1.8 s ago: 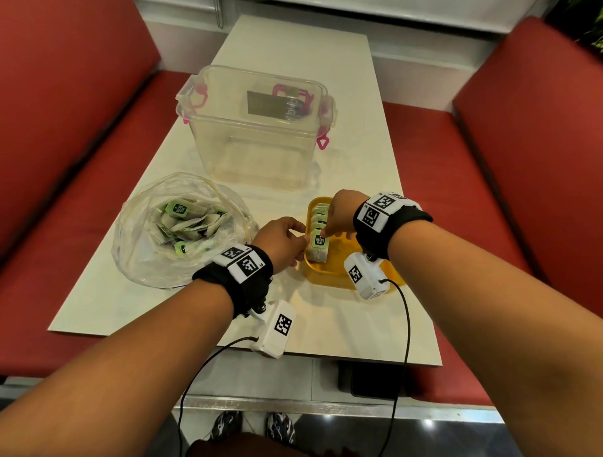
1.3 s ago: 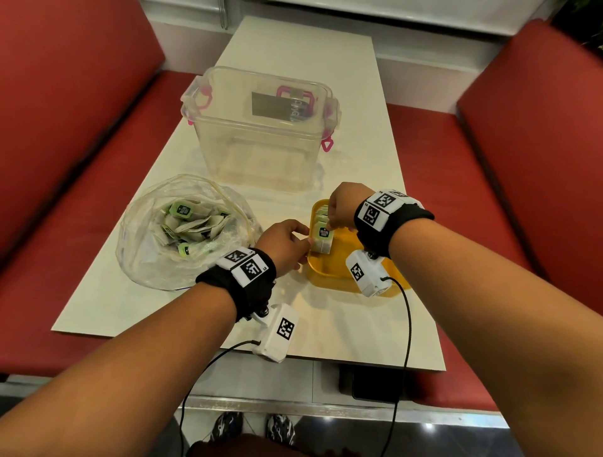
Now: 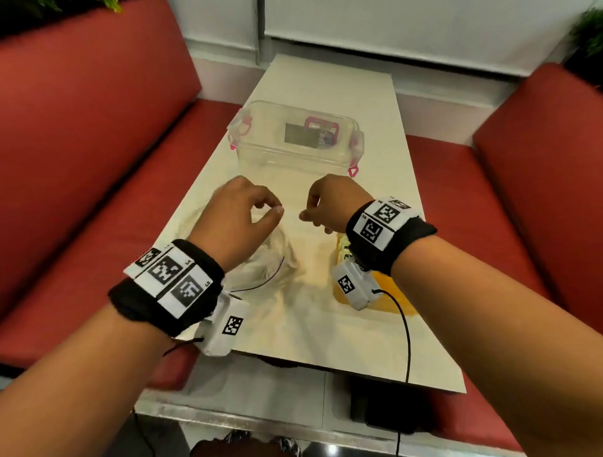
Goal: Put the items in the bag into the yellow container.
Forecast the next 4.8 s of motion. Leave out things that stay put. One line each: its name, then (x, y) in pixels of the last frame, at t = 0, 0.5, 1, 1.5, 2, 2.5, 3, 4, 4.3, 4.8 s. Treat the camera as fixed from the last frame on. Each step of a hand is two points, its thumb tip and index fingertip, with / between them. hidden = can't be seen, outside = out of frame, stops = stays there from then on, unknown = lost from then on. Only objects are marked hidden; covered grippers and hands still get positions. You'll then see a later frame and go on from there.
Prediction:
bunch of tea bags: hidden hidden hidden hidden (224, 226) (258, 213) (311, 245) (304, 239) (315, 248) (309, 248)
green-tagged tea bag: hidden hidden hidden hidden hidden hidden hidden (347, 241) (340, 237) (326, 229)
left hand: (281, 207)/(281, 207) (207, 250)/(208, 226) (195, 235)/(209, 202) (194, 232)/(204, 198) (189, 208)/(198, 194) (258, 162)/(268, 172) (321, 243)/(317, 231) (316, 233)/(313, 223) (333, 230)/(331, 237) (325, 233)/(325, 239)
right hand: (301, 213)/(314, 216) (237, 244)/(234, 242) (209, 247)/(218, 217) (216, 234)/(225, 235) (228, 222)/(230, 223) (263, 209)/(267, 213) (321, 233)/(320, 243) (355, 243)/(358, 243) (348, 242)/(351, 243) (328, 243)/(329, 245)

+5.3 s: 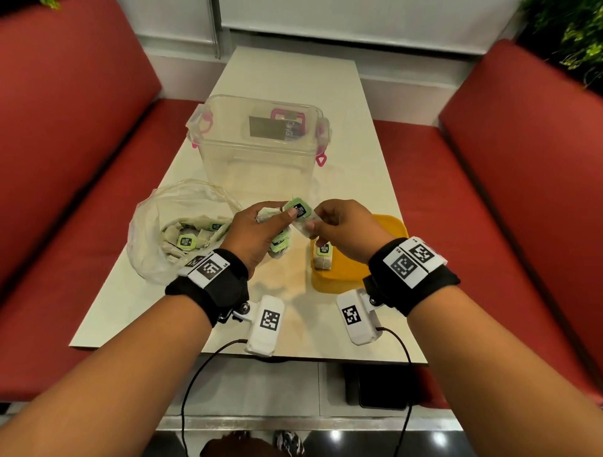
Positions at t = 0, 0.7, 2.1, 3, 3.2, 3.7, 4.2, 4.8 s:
bunch of tea bags: (276, 233) (287, 240) (288, 257) (287, 242) (282, 240) (296, 243) (287, 233) (294, 246)
green-tagged tea bag: (302, 215) (310, 223) (322, 259) stops
green-tagged tea bag: hidden hidden hidden (311, 226) (317, 224) (315, 236) (318, 225) (335, 248)
left hand: (293, 212)/(292, 212) (312, 228)/(303, 233) (305, 240)/(291, 254) (296, 234)/(294, 229) (289, 236)/(292, 231) (320, 254)/(306, 238) (313, 235)/(306, 233) (317, 247)/(303, 255)
right hand: (307, 223)/(309, 227) (314, 211)/(313, 214) (314, 232)/(320, 238) (322, 216)/(323, 220) (327, 212)/(328, 216) (327, 221)/(320, 228) (328, 223)/(328, 224) (338, 239)/(337, 236)

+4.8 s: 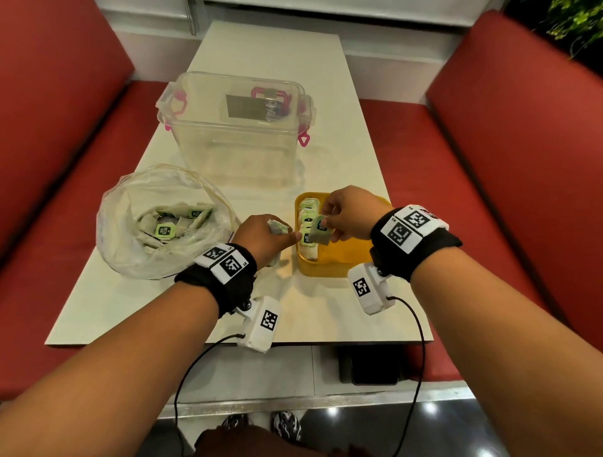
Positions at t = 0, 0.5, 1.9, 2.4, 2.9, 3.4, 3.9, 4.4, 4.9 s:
bunch of tea bags: (278, 230) (280, 239) (279, 239) (274, 234) (274, 223) (281, 224) (278, 221) (273, 215) (277, 211)
green-tagged tea bag: (320, 231) (311, 254) (309, 244) stops
green-tagged tea bag: hidden hidden hidden hidden hidden (300, 211) (289, 204) (310, 207) (306, 224)
left hand: (302, 231)/(288, 239) (303, 240)/(292, 250) (304, 239)/(286, 249) (281, 199)/(282, 220) (274, 188)/(276, 204) (295, 209)/(287, 209) (292, 214)/(288, 205) (279, 208)/(282, 188) (299, 213)/(296, 215)
right hand: (322, 221)/(322, 218) (310, 250)/(315, 247) (311, 249)/(316, 231) (286, 216)/(296, 221) (283, 232)/(290, 235) (304, 195)/(303, 197) (300, 202)/(299, 198) (320, 194)/(311, 192) (303, 202)/(309, 208)

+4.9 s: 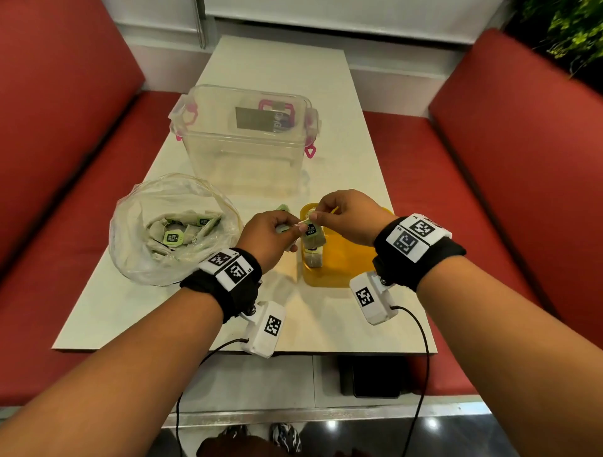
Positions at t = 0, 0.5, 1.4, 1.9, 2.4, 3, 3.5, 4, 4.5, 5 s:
bunch of tea bags: (284, 221) (288, 220) (278, 233) (284, 244) (283, 224) (283, 233) (284, 231) (280, 246) (280, 245) (278, 230)
green-tagged tea bag: (313, 234) (312, 226) (314, 255) (314, 257) (315, 258) (315, 258) (315, 258) hidden hidden hidden
green-tagged tea bag: hidden hidden hidden hidden (299, 246) (305, 228) (310, 224) (321, 265) (317, 260) (317, 261)
left hand: (305, 223)/(302, 225) (314, 231)/(308, 230) (292, 225)/(293, 233) (277, 240)/(297, 235) (298, 232)/(293, 207) (313, 236)/(303, 232) (310, 240)/(303, 236) (279, 246)/(293, 239) (289, 244)/(295, 231) (297, 237)/(295, 220)
right hand: (310, 213)/(315, 219) (313, 215)/(313, 212) (322, 245)/(321, 248) (322, 239)/(321, 234) (299, 226)/(305, 232) (309, 217)/(311, 220) (316, 207)/(317, 208) (319, 253)/(318, 257) (320, 247)/(322, 249) (300, 231)/(303, 233)

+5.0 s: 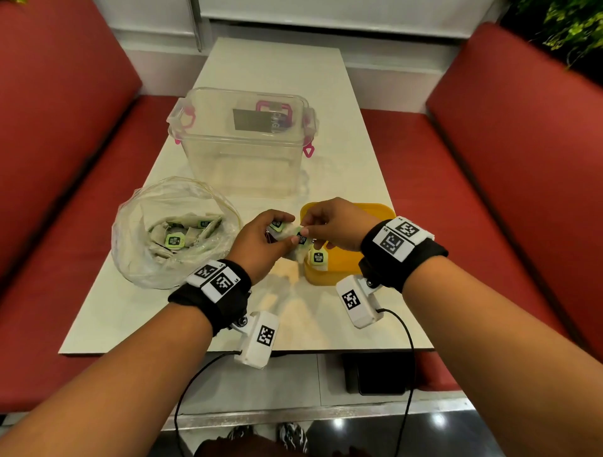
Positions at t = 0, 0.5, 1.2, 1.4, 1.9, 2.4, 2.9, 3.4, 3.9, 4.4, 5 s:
green-tagged tea bag: (301, 245) (305, 231) (317, 227) (324, 254) (322, 263) (319, 253) (317, 250) (317, 255) stops
green-tagged tea bag: hidden hidden hidden hidden hidden hidden hidden hidden (287, 233) (300, 224) (313, 223)
left hand: (297, 237)/(295, 220) (293, 231)/(291, 232) (301, 231)/(300, 232) (296, 237)/(293, 240) (306, 244)/(300, 250) (306, 244)/(300, 251) (306, 244)/(300, 251) (307, 244)/(300, 250) (293, 238)/(275, 202) (298, 236)/(288, 240) (300, 234)/(295, 225)
right hand: (301, 230)/(304, 232) (315, 219)/(315, 222) (320, 217)/(322, 218) (323, 244)/(326, 244) (322, 264)/(324, 263) (318, 258)/(321, 252) (313, 255)/(325, 245) (311, 247)/(322, 222) (303, 218)/(307, 211) (307, 217)/(310, 216) (324, 213)/(324, 215)

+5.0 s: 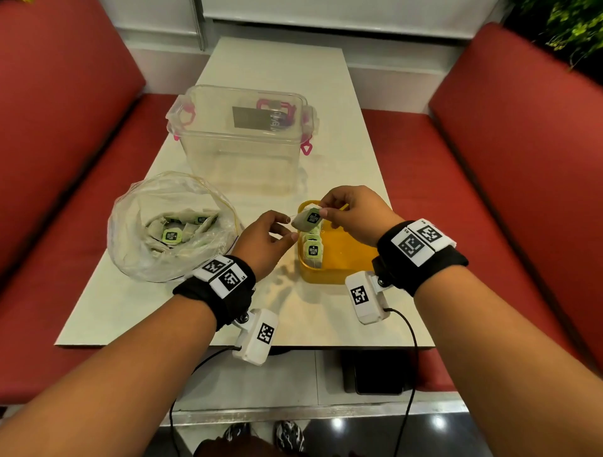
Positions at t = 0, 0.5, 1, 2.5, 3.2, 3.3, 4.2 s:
green-tagged tea bag: (308, 220) (320, 260) (313, 259) hidden (291, 256) (291, 256) hidden
small bunch of tea bags: hidden hidden hidden hidden hidden (162, 230) (248, 198)
left hand: (295, 230)/(291, 221) (305, 250)/(297, 239) (305, 251)/(297, 241) (133, 253)/(135, 207) (139, 257)/(140, 207) (141, 256)/(140, 206) (235, 189)/(234, 199)
right hand: (319, 210)/(320, 211) (325, 248)/(327, 249) (316, 245)/(323, 246) (180, 243)/(186, 234) (160, 237)/(165, 242) (156, 230)/(164, 240) (246, 189)/(242, 197)

